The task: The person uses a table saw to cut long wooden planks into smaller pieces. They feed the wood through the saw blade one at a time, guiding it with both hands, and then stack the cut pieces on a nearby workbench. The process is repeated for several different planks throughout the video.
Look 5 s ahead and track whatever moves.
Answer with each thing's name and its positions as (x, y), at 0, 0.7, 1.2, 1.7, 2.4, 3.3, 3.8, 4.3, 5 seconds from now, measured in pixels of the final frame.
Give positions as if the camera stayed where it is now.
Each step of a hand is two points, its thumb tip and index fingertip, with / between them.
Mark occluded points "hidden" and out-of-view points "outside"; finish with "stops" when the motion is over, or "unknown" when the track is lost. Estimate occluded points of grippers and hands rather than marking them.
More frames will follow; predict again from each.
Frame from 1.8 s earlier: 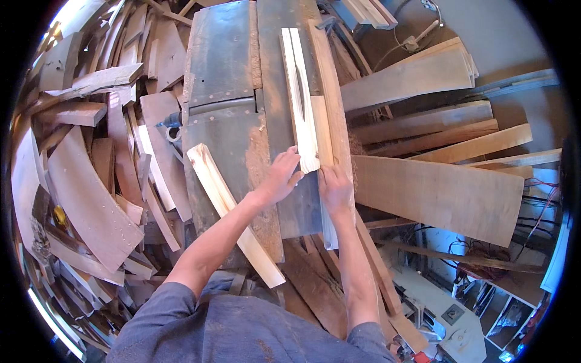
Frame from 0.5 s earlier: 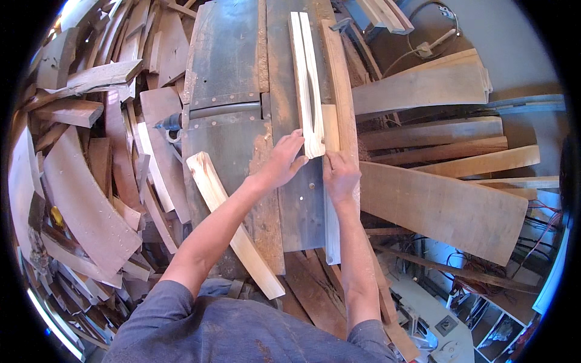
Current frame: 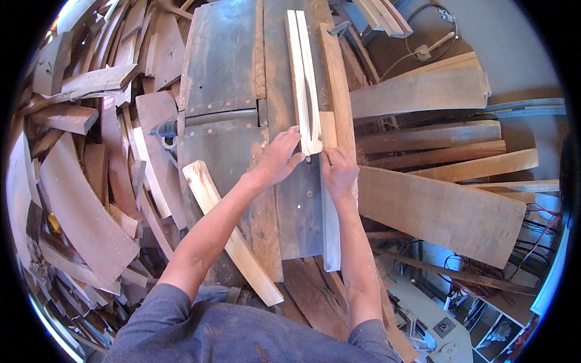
pale wooden plank with knotted end: (304, 83) (300, 32) (298, 19) (284, 15) (247, 253) (244, 280) (253, 267) (209, 249) (230, 225)
pale wooden plank: (228, 236) (228, 236) (228, 236) (228, 236) (228, 236) (228, 236) (228, 236) (245, 228) (314, 282)
left hand: (300, 157)/(305, 135) (291, 87)/(293, 70) (313, 25)/(285, 11) (285, 9)/(279, 16) (237, 271)/(266, 244) (253, 289)/(259, 274) (267, 286)/(260, 272) (212, 248)/(203, 235) (224, 221)/(209, 214)
right hand: (324, 153)/(325, 151) (323, 90)/(323, 88) (416, 150)/(418, 144) (355, 318)/(359, 316) (268, 318)/(292, 306) (254, 325)/(274, 318) (255, 315)/(271, 305) (270, 284)/(284, 270) (331, 315)/(308, 309)

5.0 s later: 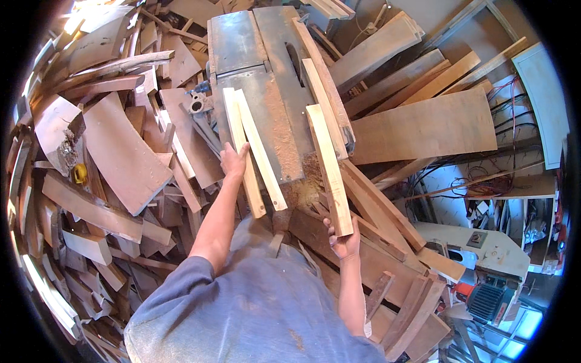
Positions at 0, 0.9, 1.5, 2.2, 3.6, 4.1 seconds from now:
pale wooden plank: (330, 170) (322, 141) (319, 130) (315, 118) (308, 96) (305, 86)
left hand: (248, 144)/(234, 148) (316, 138)/(309, 128) (312, 126)/(304, 116) (313, 138)/(305, 127) (307, 111)/(301, 103) (308, 138)/(306, 122)
right hand: (357, 217)/(334, 215) (337, 209)/(332, 217) (334, 193)/(329, 201) (331, 177)/(326, 188) (324, 151)/(320, 163) (321, 138)/(316, 150)

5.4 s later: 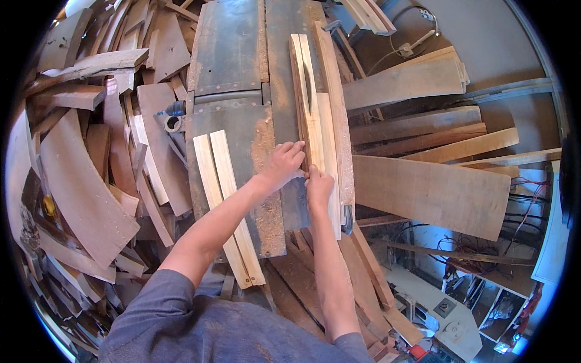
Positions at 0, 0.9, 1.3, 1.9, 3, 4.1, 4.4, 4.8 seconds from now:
pale wooden plank: (309, 103) (307, 92) (305, 89) (304, 78) (304, 31) (392, 102) (293, 216) (243, 202)
narrow pale wood strip: hidden hidden hidden hidden (286, 22) (172, 107) (176, 203) (213, 200)
left hand: (299, 173)/(299, 158) (300, 161)/(298, 142) (300, 156)/(297, 138) (298, 144)/(297, 125) (279, 66)/(284, 56) (170, 143)/(184, 111) (200, 221)/(194, 219) (224, 213)/(207, 206)
right hand: (312, 166)/(305, 178) (327, 157)/(328, 153) (325, 153)/(326, 150) (323, 141)/(324, 138) (325, 81)/(320, 74) (387, 219)/(382, 180) (276, 283)/(289, 263) (254, 243)/(272, 221)

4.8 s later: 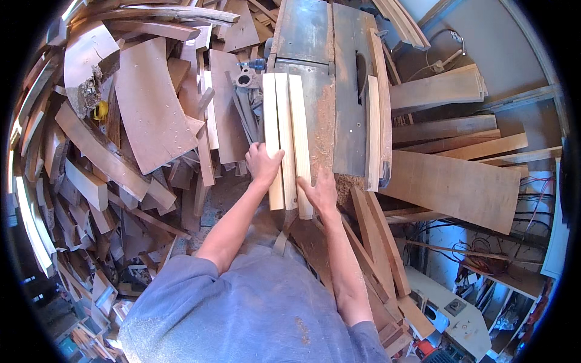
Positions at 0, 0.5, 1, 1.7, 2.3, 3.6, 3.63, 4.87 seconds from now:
pale wooden plank: (300, 145) (307, 161) (352, 212) (392, 210) (385, 273) outside outside hidden
left hand: (280, 153)/(264, 146) (300, 163)/(304, 166) (351, 200)/(358, 208) (381, 199)/(375, 215) (384, 275)/(379, 267) (273, 324)/(276, 320) (272, 317)/(275, 314) (244, 288)/(244, 278)
right hand: (302, 183)/(320, 168) (308, 221)/(330, 207) (315, 280)/(341, 266) (325, 262)/(354, 269) (324, 290)/(346, 307) outside outside outside

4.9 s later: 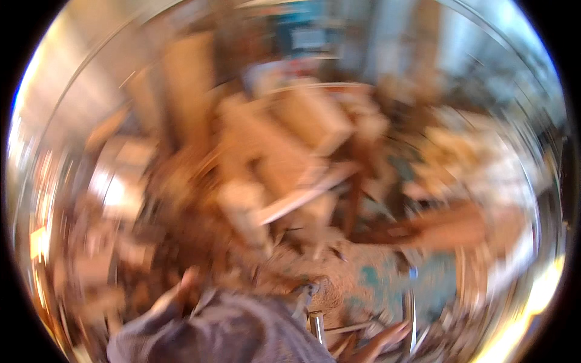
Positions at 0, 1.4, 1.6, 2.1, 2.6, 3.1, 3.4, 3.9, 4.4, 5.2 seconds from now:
pale wooden plank with knotted end: hidden (124, 202) (125, 198) (124, 197) (120, 194) (117, 192) (115, 191) (113, 188) (109, 184) (108, 182)
left hand: (213, 268)/(209, 266) (139, 201)/(133, 206) (142, 197)/(136, 202) (136, 195)/(130, 198) (132, 191)/(127, 194) (130, 189)/(125, 192) (128, 188)/(123, 190) (124, 185)/(119, 187) (117, 180)/(113, 181) (112, 176)/(108, 177)
right hand: (407, 324)/(408, 322) (149, 220)/(143, 209) (150, 218)/(143, 208) (150, 220)/(143, 208) (146, 216)/(140, 205) (141, 213)/(137, 203) (138, 211)/(134, 201) (133, 207)/(129, 198) (123, 200)/(120, 191) (116, 193)/(113, 185)

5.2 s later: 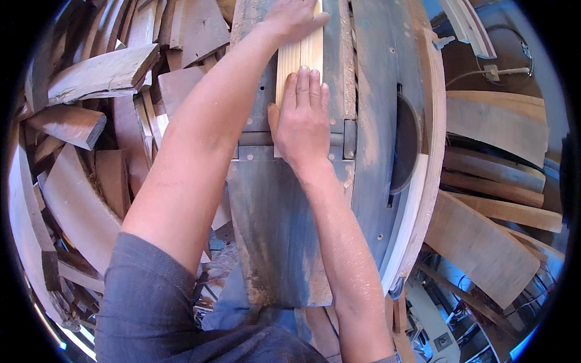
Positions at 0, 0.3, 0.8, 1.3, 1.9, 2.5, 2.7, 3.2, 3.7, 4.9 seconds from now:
pale wooden plank with knotted end: (300, 59) (301, 36) (282, 40) (294, 304) (317, 328) (277, 352) outside outside outside outside
left hand: (323, 15)/outside (320, 6)/outside (294, 6)/outside (257, 322)/(324, 294) (324, 337)/(328, 314) outside/(284, 351) outside/(284, 361) outside (263, 324)/(263, 324) (285, 345)/(285, 347)
right hand: (274, 108)/(297, 75) (276, 79)/(297, 49) (277, 264)/(282, 247) (313, 334)/(305, 309) (299, 354)/(318, 340) (262, 360)/(265, 346) outside/(255, 352) outside outside outside

